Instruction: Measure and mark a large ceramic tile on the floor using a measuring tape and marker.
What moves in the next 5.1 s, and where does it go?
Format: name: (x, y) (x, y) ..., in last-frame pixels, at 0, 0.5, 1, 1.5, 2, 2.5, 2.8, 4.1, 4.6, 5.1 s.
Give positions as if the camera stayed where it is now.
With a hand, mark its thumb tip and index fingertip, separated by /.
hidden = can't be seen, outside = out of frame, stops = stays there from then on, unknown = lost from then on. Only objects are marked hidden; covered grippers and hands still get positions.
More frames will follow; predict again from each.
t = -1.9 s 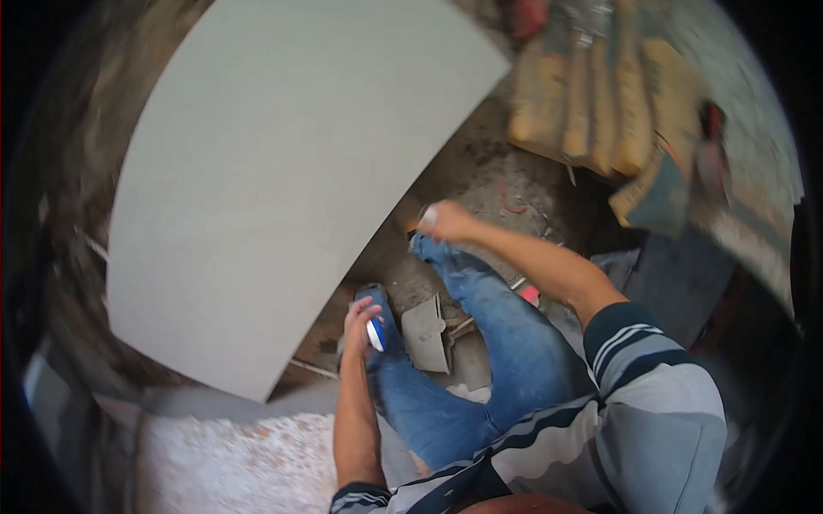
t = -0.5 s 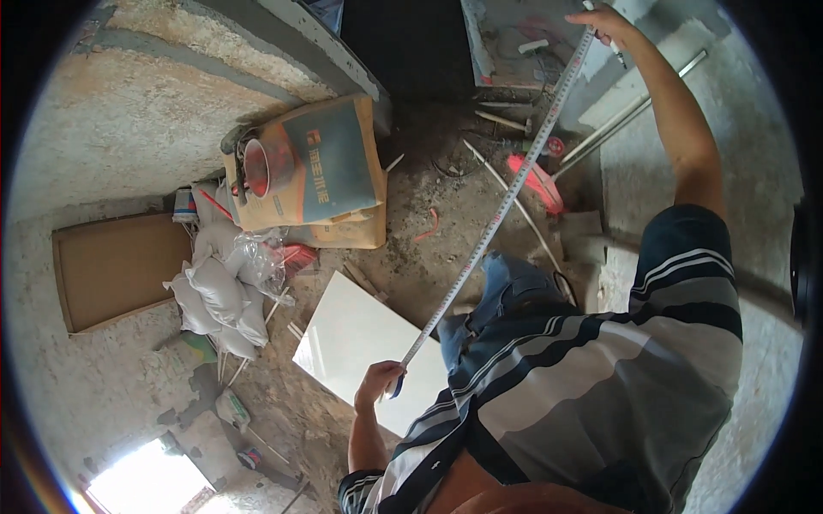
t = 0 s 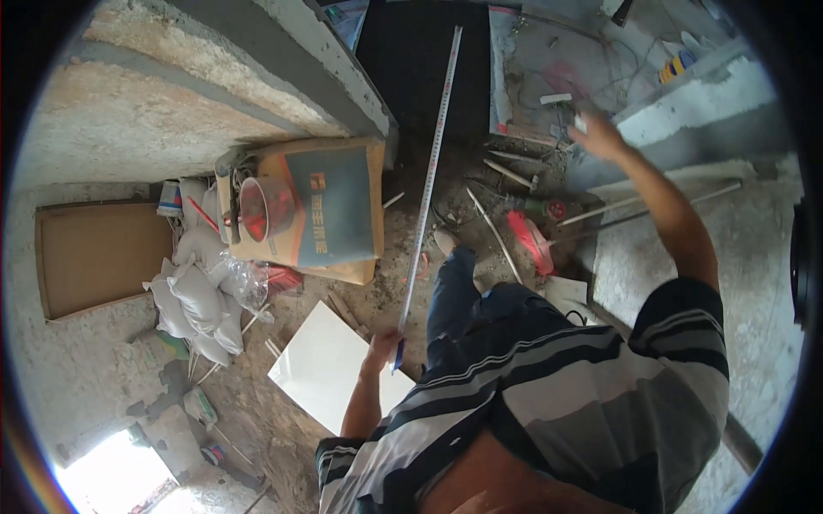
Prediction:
blue and white tape measure: (397, 352) (443, 210) (507, 163) (519, 201) (480, 182) (486, 184) (484, 189) (492, 190) (485, 214) (453, 369)
white marker pen: (579, 122) (599, 143) (506, 88) (520, 80) (506, 147) (503, 137) (500, 139) (503, 122) (528, 68) (493, 146)
left hand: (402, 332)/(405, 336) (440, 192)/(441, 195) (504, 149)/(507, 152) (519, 189)/(522, 194) (478, 170)/(479, 176) (484, 172)/(486, 178) (482, 175)/(484, 179) (491, 177)/(489, 180) (486, 196)/(486, 197) (448, 346)/(447, 344)
right hand: (576, 132)/(585, 123) (588, 149)/(597, 148) (500, 89)/(508, 97) (514, 80)/(521, 84) (506, 147)/(511, 151) (499, 136)/(506, 140) (495, 137)/(503, 143) (495, 125)/(502, 130) (502, 49)/(506, 56) (451, 131)/(465, 140)

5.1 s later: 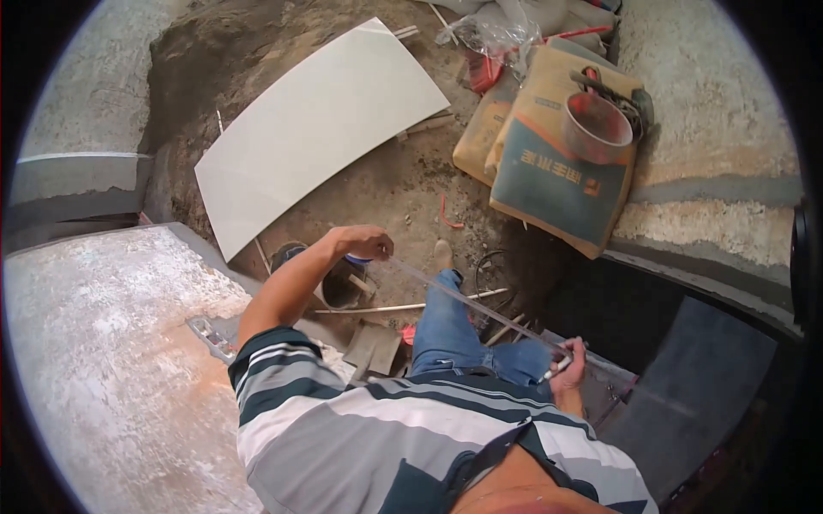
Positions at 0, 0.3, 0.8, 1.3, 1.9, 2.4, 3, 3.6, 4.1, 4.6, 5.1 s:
blue and white tape measure: (359, 257) (397, 254) (283, 209) (291, 231) (281, 100) (309, 30) (318, 14) outside outside outside outside
white marker pen: (558, 368) (528, 250) (470, 135) (441, 24) (501, 42) outside outside outside (210, 27) stops
left hand: (386, 259)/(387, 256) (430, 246)/(434, 246) (286, 183)/(293, 189) (283, 214)/(287, 216) (273, 92)/(277, 93) (294, 31)/(299, 30) (306, 19)/(310, 16) outside outside outside outside
right hand: (584, 340)/(571, 346) (523, 246)/(515, 257) (462, 133)/(478, 138) (428, 27)/(445, 29) (494, 47)/(503, 52) outside outside outside (212, 28)/(212, 28) stops

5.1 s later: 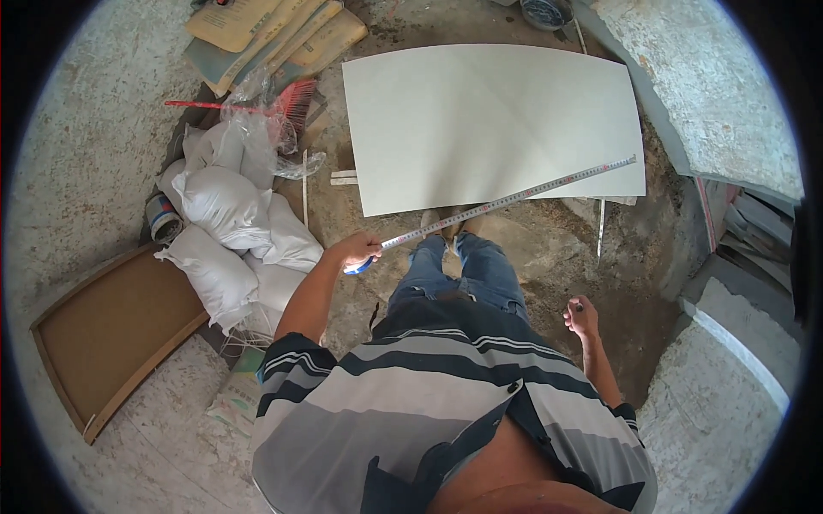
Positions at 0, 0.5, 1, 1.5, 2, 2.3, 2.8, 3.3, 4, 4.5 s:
blue and white tape measure: (359, 265) (368, 229) (422, 141) (425, 142) (425, 143) (428, 144) (425, 143) (420, 139) (404, 106) (374, 91)
white marker pen: (575, 306) (585, 231) (542, 162) (536, 164) (534, 164) (536, 164) (536, 163) (532, 161) (545, 151) (471, 68)
left hand: (381, 250)/(377, 256) (388, 215)/(385, 223) (436, 136)/(432, 139) (440, 136)/(436, 140) (439, 135)/(438, 140) (442, 137)/(439, 141) (440, 136)/(438, 140) (433, 134)/(431, 138) (416, 97)/(414, 99) (389, 85)/(385, 88)
right hand: (571, 303)/(571, 304) (578, 233)/(582, 226) (524, 164)/(536, 157) (524, 163)/(532, 158) (524, 163)/(533, 158) (525, 164)/(534, 159) (525, 163)/(533, 158) (519, 163)/(528, 157) (537, 147)/(541, 145) (466, 75)/(466, 67)

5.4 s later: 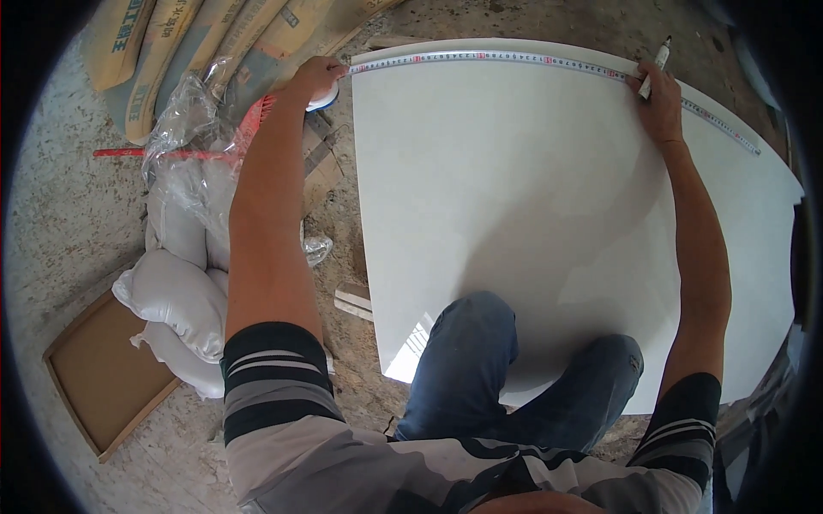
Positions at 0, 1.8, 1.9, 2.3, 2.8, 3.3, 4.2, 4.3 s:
blue and white tape measure: (323, 95) (320, 86) (319, 85) (319, 83) (313, 88) (289, 98) (305, 91) (299, 92)
white marker pen: (655, 68) (718, 101) (718, 101) (718, 103) (715, 102) (696, 88) hidden hidden
left hand: (346, 70)/(341, 73) (347, 67)/(345, 69) (347, 67)/(345, 70) (347, 67)/(347, 69) (343, 66)/(344, 68) (314, 69)/(310, 75) (328, 68)/(328, 69) (324, 69)/(324, 70)
right hand: (634, 78)/(641, 69) (706, 107)/(707, 95) (706, 107)/(707, 95) (707, 110)/(708, 95) (702, 108)/(703, 96) (681, 100)/(687, 89) unknown

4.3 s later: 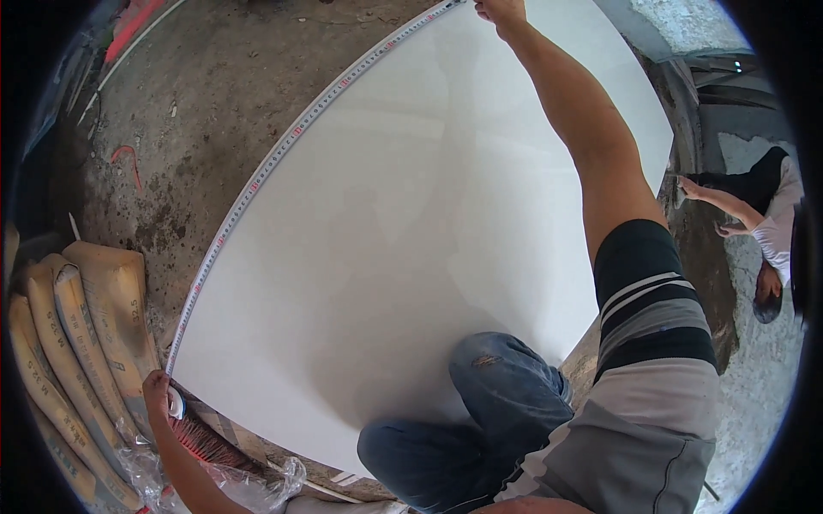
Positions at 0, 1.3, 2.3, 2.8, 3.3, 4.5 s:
blue and white tape measure: (172, 402) (172, 406) (182, 395) (192, 397) (201, 423) (225, 443)
white marker pen: hidden hidden hidden hidden (513, 19) (518, 40)
left hand: (165, 374)/(166, 374) (164, 379)/(165, 378) (169, 375)/(170, 374) (179, 381)/(180, 383) (196, 397)/(197, 399) (216, 417)/(219, 420)
right hand: outside outside outside outside (515, 11)/(524, 17) (528, 30)/(534, 38)

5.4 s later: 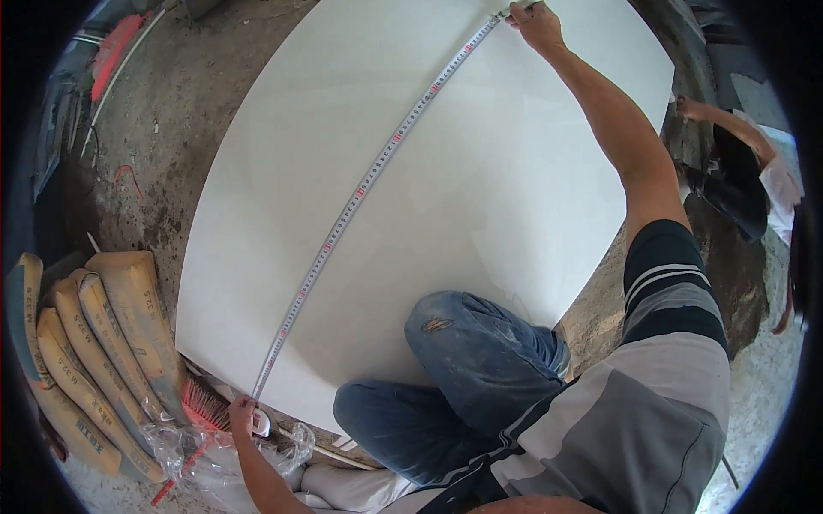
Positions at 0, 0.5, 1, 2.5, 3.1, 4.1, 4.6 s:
blue and white tape measure: (260, 421) (271, 400) (260, 424) (269, 478) (304, 489) (279, 442) (259, 428)
white marker pen: (517, 8) outside outside (530, 133) (522, 110) (565, 139) (563, 144)
left hand: (252, 401)/(254, 403) (259, 375)/(265, 383) (251, 400)/(255, 406) (260, 458)/(261, 458) (292, 468)/(293, 466) (273, 423)/(275, 422) (254, 409)/(256, 410)
right hand: (514, 3)/(524, 14) outside (510, 9)/(515, 7) (527, 124)/(521, 138) (520, 99)/(517, 119) (549, 129)/(560, 141) (546, 138)/(560, 152)

